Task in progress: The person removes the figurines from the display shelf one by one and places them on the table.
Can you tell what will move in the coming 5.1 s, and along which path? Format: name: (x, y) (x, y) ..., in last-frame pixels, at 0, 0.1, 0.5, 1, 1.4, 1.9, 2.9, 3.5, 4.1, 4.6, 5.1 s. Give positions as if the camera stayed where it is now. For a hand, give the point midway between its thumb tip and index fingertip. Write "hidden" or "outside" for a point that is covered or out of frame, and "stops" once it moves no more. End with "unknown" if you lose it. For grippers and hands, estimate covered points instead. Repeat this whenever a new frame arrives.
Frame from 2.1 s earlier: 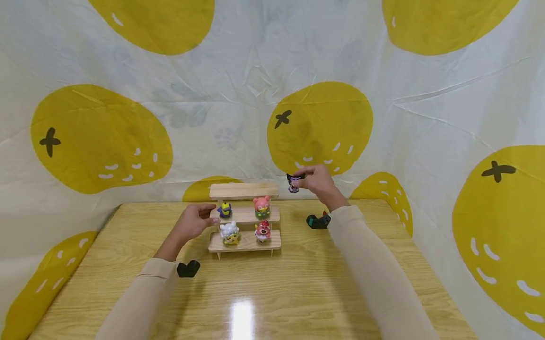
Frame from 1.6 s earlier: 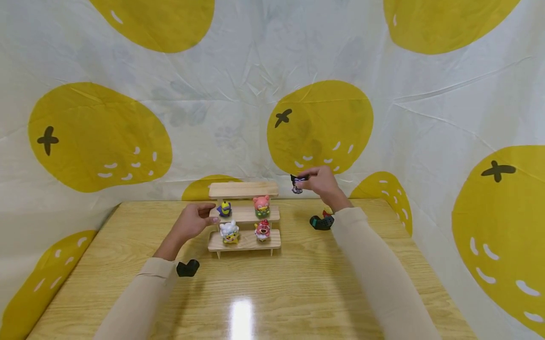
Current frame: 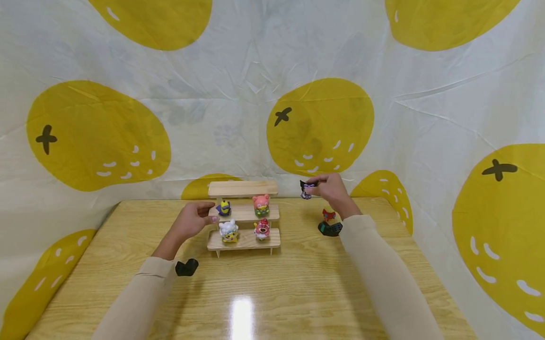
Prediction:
black and purple Kuromi figurine: (307, 190) (307, 191) (308, 192) (309, 194) (310, 195) (310, 197) (311, 201) (312, 203) stops
right hand: (314, 187) (314, 187) (315, 188) (316, 190) (317, 192) (318, 193) (319, 198) (319, 200) (318, 202) stops

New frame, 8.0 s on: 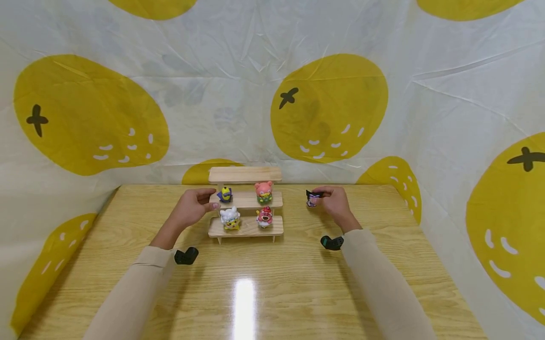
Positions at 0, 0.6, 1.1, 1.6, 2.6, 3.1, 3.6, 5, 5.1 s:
right hand: (319, 196) (318, 198) (318, 198) (316, 200) (315, 201) (314, 200) (313, 200) (318, 185) (316, 185)

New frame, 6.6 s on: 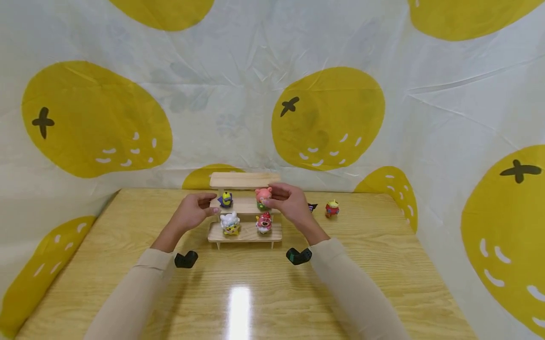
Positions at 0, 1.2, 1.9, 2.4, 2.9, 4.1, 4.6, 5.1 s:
pink bear figurine with green base: (264, 198) (270, 198) (276, 199) (284, 199) (290, 201) (302, 204) (307, 206) (312, 208)
right hand: (273, 194) (272, 195) (279, 195) (287, 196) (293, 198) (306, 201) (312, 202) (317, 204)

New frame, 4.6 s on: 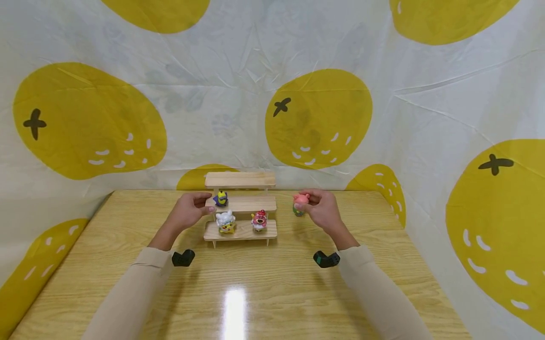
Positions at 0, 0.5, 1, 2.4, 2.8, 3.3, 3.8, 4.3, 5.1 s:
pink bear figurine with green base: (301, 203) (305, 205) (309, 207) (321, 210) (322, 211) (325, 211) (327, 212) stops
right hand: (305, 200) (310, 201) (314, 204) (327, 206) (328, 207) (331, 207) (332, 209) stops

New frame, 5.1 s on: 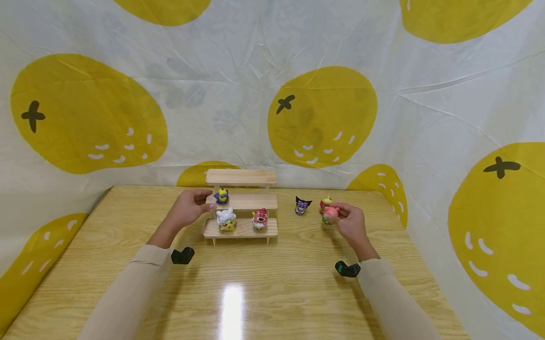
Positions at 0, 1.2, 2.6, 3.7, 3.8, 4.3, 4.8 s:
right hand: (337, 211) (337, 214) (337, 216) (338, 218) (338, 218) (345, 212) (344, 196)

